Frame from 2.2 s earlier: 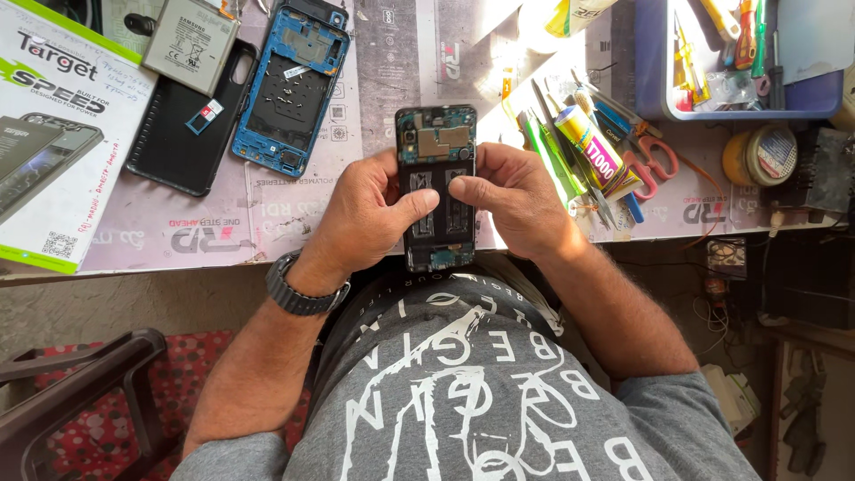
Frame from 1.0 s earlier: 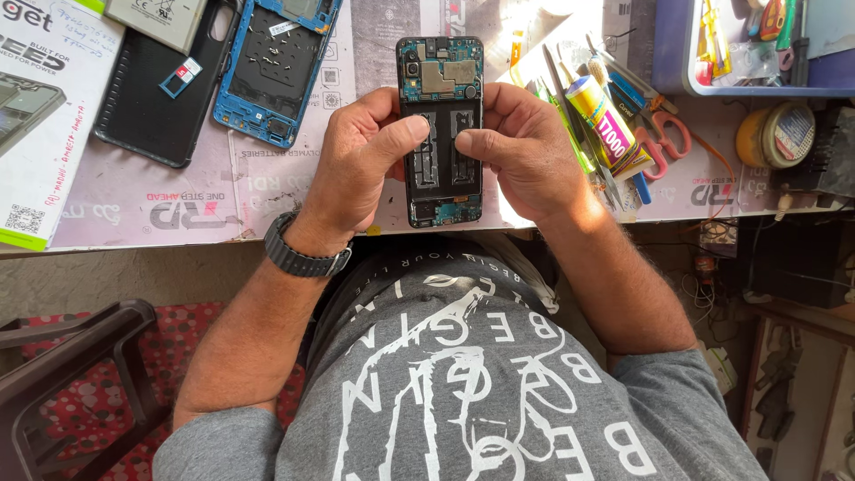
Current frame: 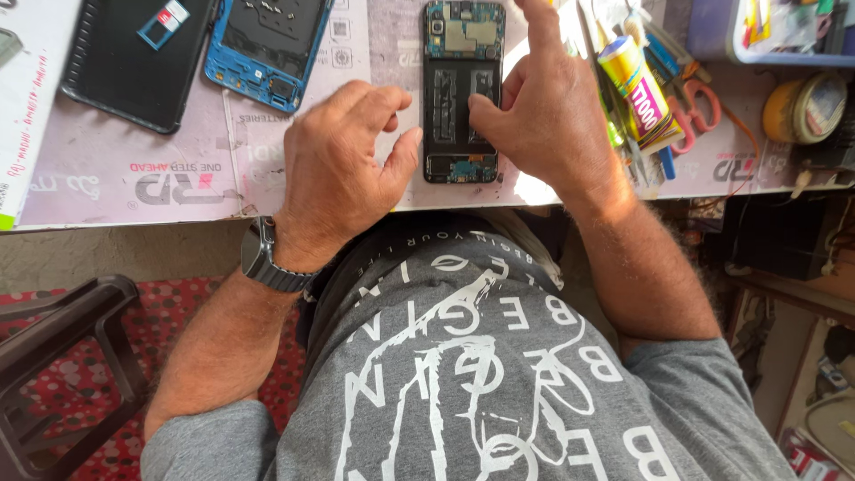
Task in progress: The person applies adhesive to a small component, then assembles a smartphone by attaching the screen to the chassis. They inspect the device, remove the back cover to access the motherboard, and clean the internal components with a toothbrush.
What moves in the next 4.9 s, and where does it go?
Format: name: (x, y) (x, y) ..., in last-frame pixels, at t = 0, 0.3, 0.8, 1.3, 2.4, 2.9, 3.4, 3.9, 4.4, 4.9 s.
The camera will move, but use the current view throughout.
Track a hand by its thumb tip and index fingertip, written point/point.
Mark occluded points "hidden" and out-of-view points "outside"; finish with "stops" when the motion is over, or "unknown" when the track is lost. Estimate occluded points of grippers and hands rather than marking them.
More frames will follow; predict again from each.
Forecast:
silver Samsung battery: outside outside outside outside hidden outside (376, 101) (392, 85) (448, 54) (448, 54)
yellow T7000 glue tube: (640, 94) (640, 94) (640, 94) (640, 94) (640, 94) (640, 94) (636, 52) (636, 89) (632, 74) (684, 117)
left hand: (418, 130)/(407, 103) (418, 126)/(404, 97) (407, 112)/(405, 106) (380, 79)/(397, 117) outside (298, 54)/outside (359, 139)/(324, 87) (366, 133)/(319, 92) (397, 131)/(370, 99) (413, 138)/(383, 115)
right hand: (479, 99)/outside (477, 100)/(515, 29) (571, 66)/(454, 94) (422, 176)/(409, 151) (563, 134)/(581, 114) (539, 146)/(549, 131) (631, 89)/(645, 81) (658, 117)/(682, 96) (660, 86)/(688, 60) (697, 127)/(730, 106)

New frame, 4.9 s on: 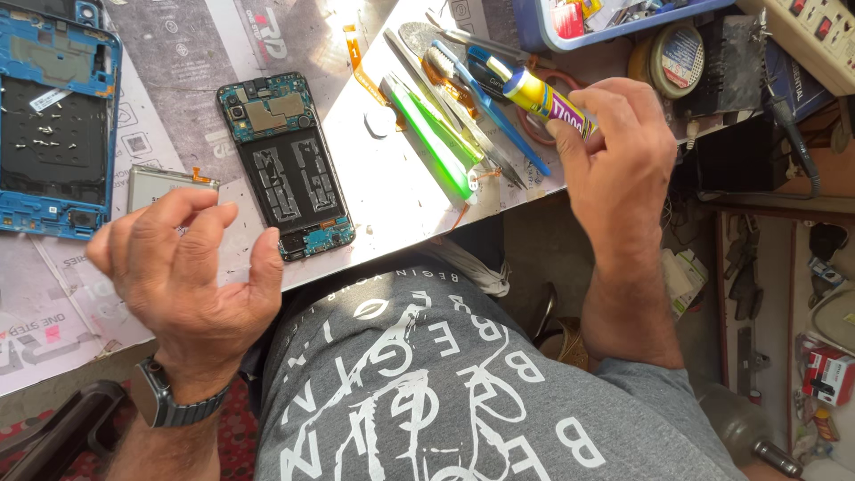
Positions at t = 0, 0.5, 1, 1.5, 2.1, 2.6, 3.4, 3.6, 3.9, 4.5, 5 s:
blue toothbrush: (492, 111) (492, 111) (492, 111) (492, 111) (522, 3) outside outside outside (595, 39) (474, 37) (454, 32)
left hand: (272, 227)/(230, 218) (325, 231)/(297, 211) (362, 247)/(339, 212) (334, 209)/(314, 179) outside outside outside outside (385, 11)/outside (399, 128)/(386, 112) (399, 124)/(394, 107)
right hand: (549, 130)/(568, 105) (478, 97)/(487, 88) (459, 102)/(463, 83) (524, 99)/(532, 94) (522, 33)/(539, 34) outside outside outside (529, 95)/(543, 30) (469, 99)/(475, 59) (456, 83)/(456, 41)

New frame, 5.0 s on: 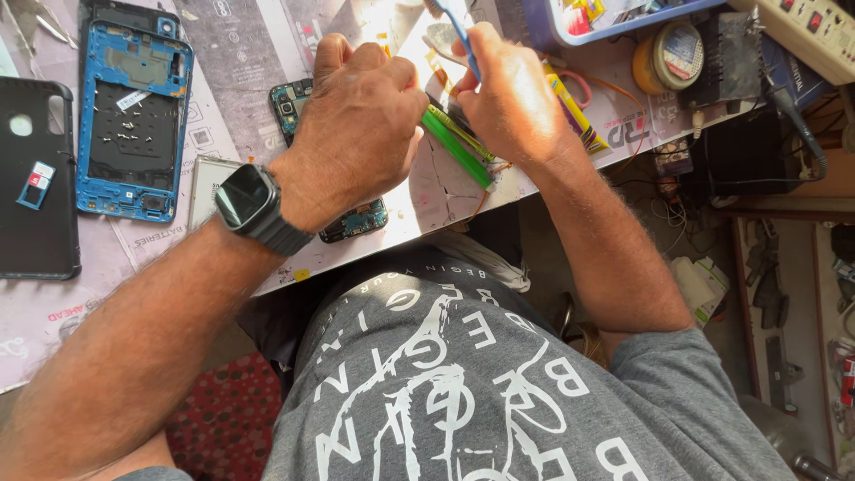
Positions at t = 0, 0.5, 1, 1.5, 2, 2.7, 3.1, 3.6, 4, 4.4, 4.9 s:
blue toothbrush: (462, 40) (516, 8) (529, 41) (511, 46) (487, 92) (414, 168) (383, 184) (381, 189) (383, 189) (397, 187) (398, 204)
long orange flex cable: (456, 85) (456, 85) (452, 83) (460, 80) (373, 112) (216, 172) (212, 175) (242, 175) (240, 166) (261, 157) (269, 159)
left hand: (414, 130)/(408, 114) (412, 39)/(417, 52) (414, 42)/(419, 42) (409, 41)/(420, 42) (374, 144)/(376, 157) (275, 159)/(303, 171) (291, 172)/(301, 179) (317, 185)/(304, 182) (320, 180)/(304, 159) (335, 177)/(322, 158) (342, 180)/(327, 164)
right hand: (465, 87)/(464, 49) (480, 77)/(497, 23) (485, 106)/(511, 57) (485, 100)/(499, 64) (426, 143)/(449, 103) (421, 192)/(399, 148) (413, 202)/(363, 171) (424, 201)/(366, 185) (417, 194)/(371, 176) (433, 186)/(392, 171) (431, 200)/(389, 184)

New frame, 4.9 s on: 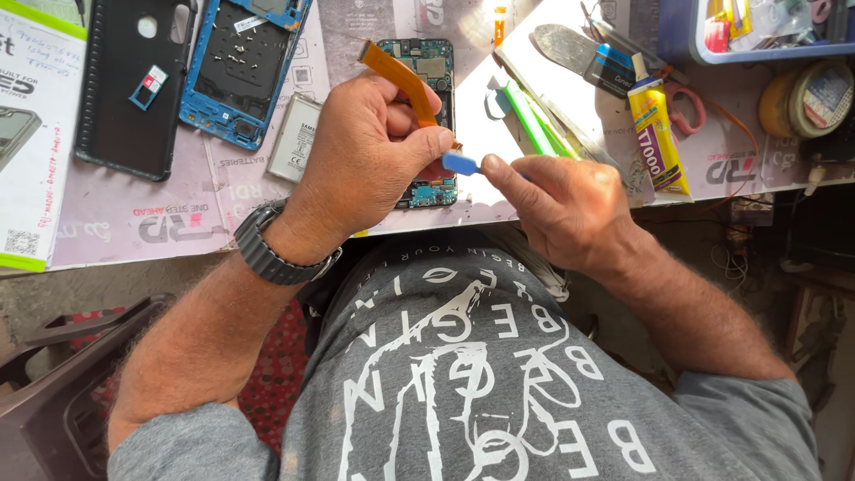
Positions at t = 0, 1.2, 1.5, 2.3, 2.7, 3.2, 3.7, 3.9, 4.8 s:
blue toothbrush: (489, 171) (509, 153) (491, 170) (502, 156) (496, 166) (502, 156) (488, 180) stops

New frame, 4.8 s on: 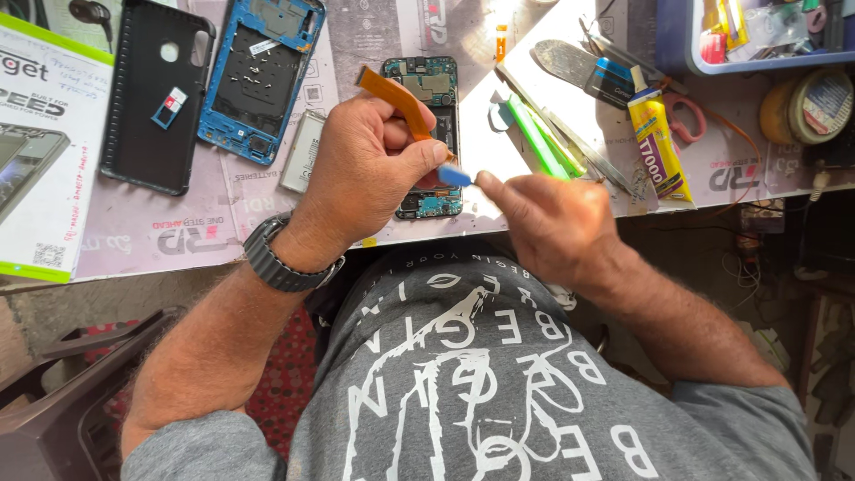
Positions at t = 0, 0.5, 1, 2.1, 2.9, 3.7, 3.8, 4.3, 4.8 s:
blue toothbrush: (488, 184) (504, 160) (526, 114) (495, 144) (512, 125) (513, 119) (531, 116) (516, 126) (514, 123)
long orange flex cable: (403, 102) (401, 104) (425, 118) (451, 187) (443, 193) (447, 183) (446, 182) (450, 188) (450, 190)
left hand: (439, 146)/(432, 128) (439, 145)/(431, 127) (457, 147)/(456, 144) (448, 132)/(452, 131) (448, 133)/(461, 137) (453, 126)/(466, 131) stops
right hand: (512, 191)/(486, 163) (515, 186)/(497, 153) (468, 164)/(497, 97) (500, 164)/(499, 126) (516, 138)/(506, 112) (528, 124)/(519, 102) (531, 123)/(520, 99) (529, 129)/(521, 108) (534, 130)/(521, 105)

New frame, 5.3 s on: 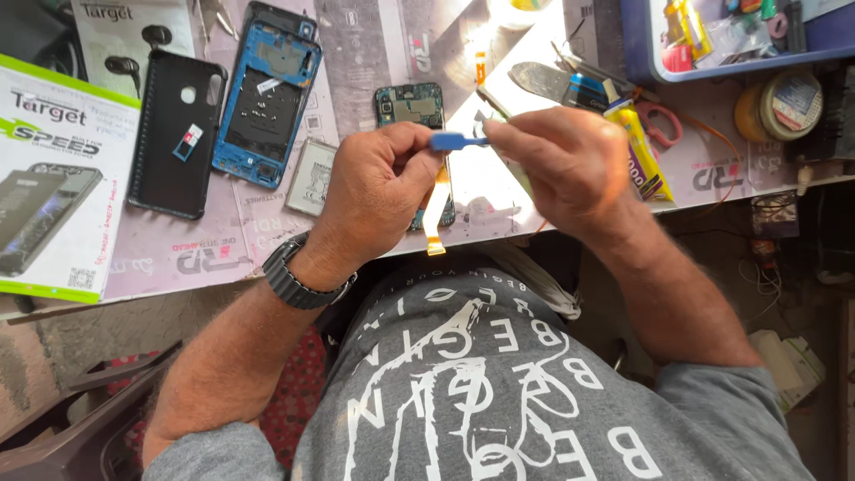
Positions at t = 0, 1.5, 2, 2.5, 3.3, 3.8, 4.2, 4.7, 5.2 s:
blue toothbrush: (492, 142) (623, 41) outside (561, 8) (492, 139) (484, 164) (517, 218) (492, 232) (502, 231)
long orange flex cable: (436, 207) (456, 93) hidden hidden (430, 200) (419, 226) (384, 284) (431, 281) (430, 280)
left hand: (441, 153)/(453, 159) (456, 10)/(477, 16) unknown
right hand: (512, 150)/(500, 134) (598, 69)/(610, 23) outside (573, 1)/outside (512, 154)/(485, 131) (497, 173)/(466, 155) (533, 218)/(512, 205) (520, 241)/(488, 227) (518, 233)/(483, 224)

